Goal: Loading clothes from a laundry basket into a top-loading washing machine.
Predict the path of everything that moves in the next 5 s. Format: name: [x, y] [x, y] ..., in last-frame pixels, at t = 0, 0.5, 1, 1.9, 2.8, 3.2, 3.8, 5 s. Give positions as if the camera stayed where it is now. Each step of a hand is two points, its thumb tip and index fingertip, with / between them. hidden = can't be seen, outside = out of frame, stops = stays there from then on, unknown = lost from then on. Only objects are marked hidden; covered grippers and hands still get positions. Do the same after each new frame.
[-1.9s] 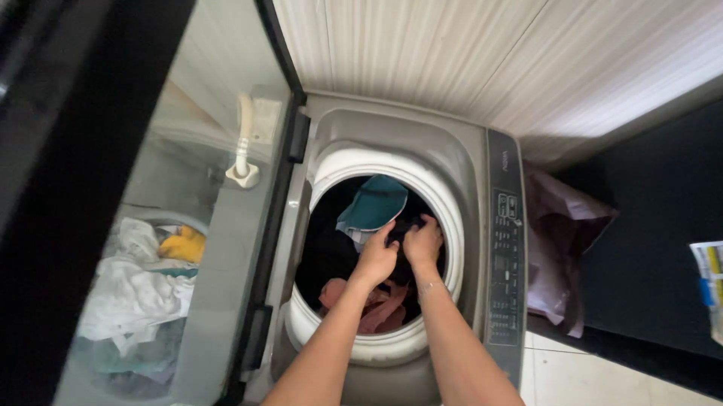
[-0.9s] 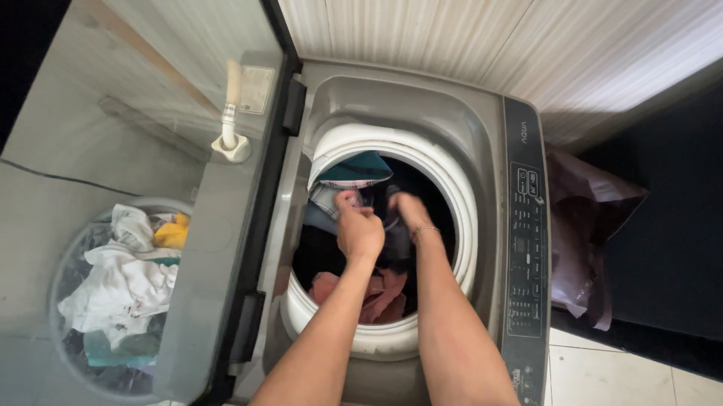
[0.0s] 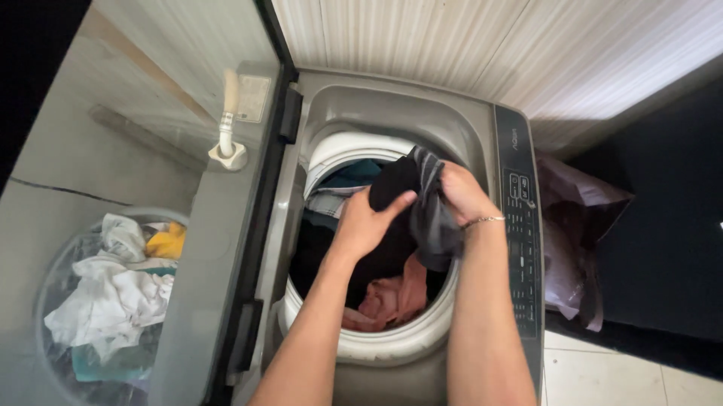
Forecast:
dark gray underwear with striped waistband: [432, 209] [475, 171] [429, 212] [535, 250] [555, 318] [669, 405] outside outside
black garment: [386, 214] [384, 216] outside stops
left hand: [412, 196]/[396, 193] [351, 163]/[329, 157] [392, 212]/[389, 198] [512, 318]/[477, 225] [419, 300]/[427, 239] [560, 219]/[499, 246] [657, 366]/[644, 288] [339, 334]/[344, 269]
right hand: [427, 165]/[414, 167] [518, 131]/[489, 130] [524, 171]/[495, 168] unknown

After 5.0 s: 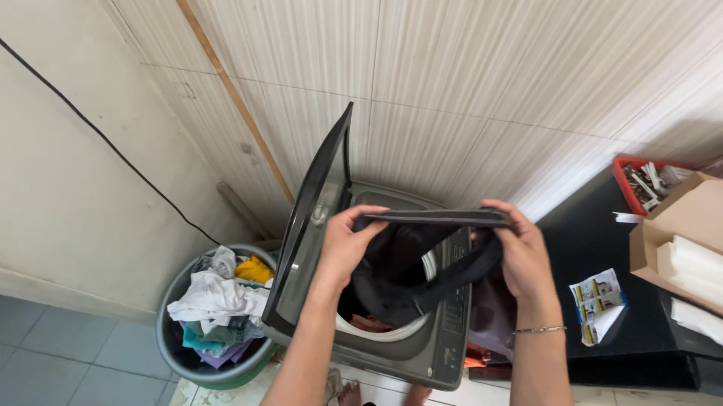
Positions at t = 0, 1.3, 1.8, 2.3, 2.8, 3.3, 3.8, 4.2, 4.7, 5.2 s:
dark gray underwear with striped waistband: [420, 257] [444, 217] [414, 230] [381, 229] [412, 230] [417, 205] [437, 215] [411, 212] [385, 213] [410, 219]
left hand: [387, 222]/[387, 212] [382, 221]/[368, 194] [417, 206]/[383, 166] [366, 225]/[366, 210] [401, 225]/[410, 213] [420, 188]/[406, 182] [406, 192]/[422, 195] [391, 205]/[400, 198] [360, 194]/[363, 190] [390, 234]/[363, 190]
right hand: [491, 223]/[483, 204] [497, 175]/[487, 162] [415, 206]/[408, 190] [417, 198]/[417, 200] [419, 220]/[419, 206] [429, 190]/[426, 189] [451, 172]/[440, 196] [417, 200]/[417, 185] [390, 212]/[400, 187] [429, 192]/[429, 201]

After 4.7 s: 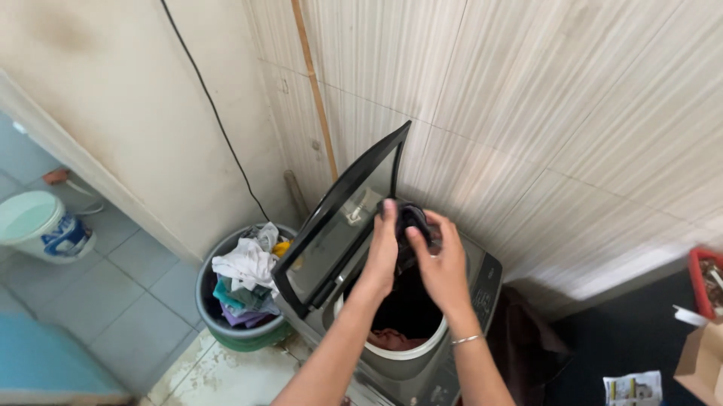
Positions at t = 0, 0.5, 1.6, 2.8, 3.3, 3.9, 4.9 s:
dark gray underwear with striped waistband: [409, 231] [430, 244] [450, 250] [422, 260] [435, 270] [387, 263] [434, 259]
left hand: [391, 207]/[398, 206] [407, 253]/[397, 206] [425, 244]/[430, 233] [419, 227]/[430, 235] [392, 294]/[382, 287] [361, 283]/[352, 267] [389, 262]/[371, 238]
right hand: [411, 231]/[429, 212] [456, 226]/[454, 234] [501, 221]/[494, 214] [453, 240]/[408, 249] [480, 223]/[482, 243] [432, 292]/[450, 293] [493, 235]/[514, 244]

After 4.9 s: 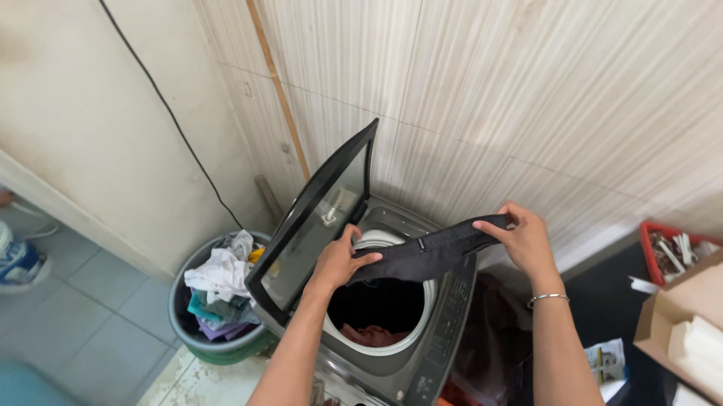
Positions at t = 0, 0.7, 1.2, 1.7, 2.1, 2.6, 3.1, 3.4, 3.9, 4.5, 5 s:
dark gray underwear with striped waistband: [424, 253] [420, 245] [404, 248] [375, 235] [381, 257] [392, 227] [443, 220] [465, 237] [437, 240] [413, 237] [371, 231]
left hand: [380, 260]/[360, 237] [405, 223]/[419, 232] [398, 227]/[399, 211] [376, 214]/[380, 208] [366, 201]/[370, 190] [373, 192]/[380, 171] [425, 229]/[427, 204] [465, 271]/[469, 265] [415, 239]/[426, 239] [373, 243]/[377, 221] [361, 224]/[374, 217]
right hand: [478, 224]/[498, 231] [416, 243]/[423, 230] [405, 233]/[408, 219] [400, 224]/[396, 208] [409, 222]/[407, 219] [405, 221]/[409, 211] [445, 206]/[451, 207] [456, 191]/[454, 185] [465, 203]/[459, 198] [439, 213]/[436, 213] [386, 221]/[389, 215]

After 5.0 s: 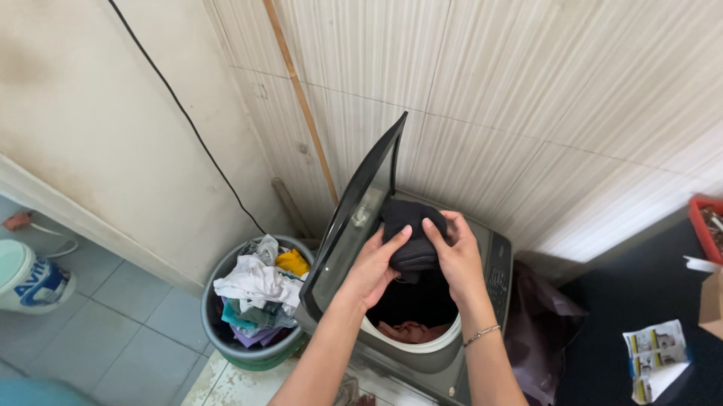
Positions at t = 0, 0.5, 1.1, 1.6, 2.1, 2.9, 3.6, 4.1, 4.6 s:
dark gray underwear with striped waistband: [411, 235] [416, 234] [454, 225] [467, 232] [457, 240] [420, 228] [422, 229] [467, 251] [477, 261]
left hand: [403, 229]/[412, 220] [412, 219]/[410, 209] [449, 216]/[430, 209] [461, 220]/[444, 215] [463, 216]/[445, 212] [435, 200]/[427, 222] [409, 205]/[414, 198] [465, 237]/[458, 220] [467, 233]/[461, 226]
right hand: [426, 223]/[428, 216] [436, 227]/[430, 227] [478, 210]/[457, 211] [494, 227]/[497, 196] [466, 230]/[457, 235] [403, 244]/[416, 212] [429, 236]/[435, 217] [489, 219]/[474, 215] [490, 233]/[499, 211]

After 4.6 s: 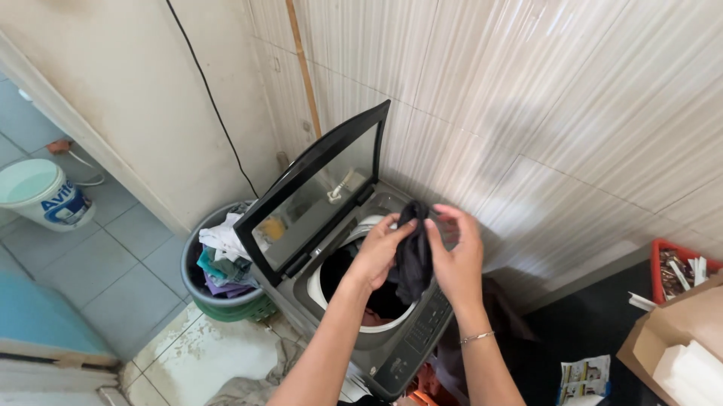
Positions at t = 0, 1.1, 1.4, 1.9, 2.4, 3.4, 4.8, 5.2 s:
dark gray underwear with striped waistband: [413, 250] [358, 215] [362, 224] [375, 226] [406, 237] [391, 228] [416, 208] [406, 231]
left hand: [412, 223]/[412, 218] [356, 191]/[370, 181] [359, 205]/[357, 193] [370, 201]/[363, 197] [383, 209]/[381, 196] [373, 233]/[386, 216] [406, 237]/[418, 233] [397, 211]/[415, 212]
right hand: [426, 224]/[440, 206] [349, 225]/[373, 194] [350, 239]/[371, 197] [377, 242]/[384, 226] [417, 264]/[433, 256] [419, 212]/[426, 192] [430, 175]/[435, 164] [443, 218]/[430, 201]

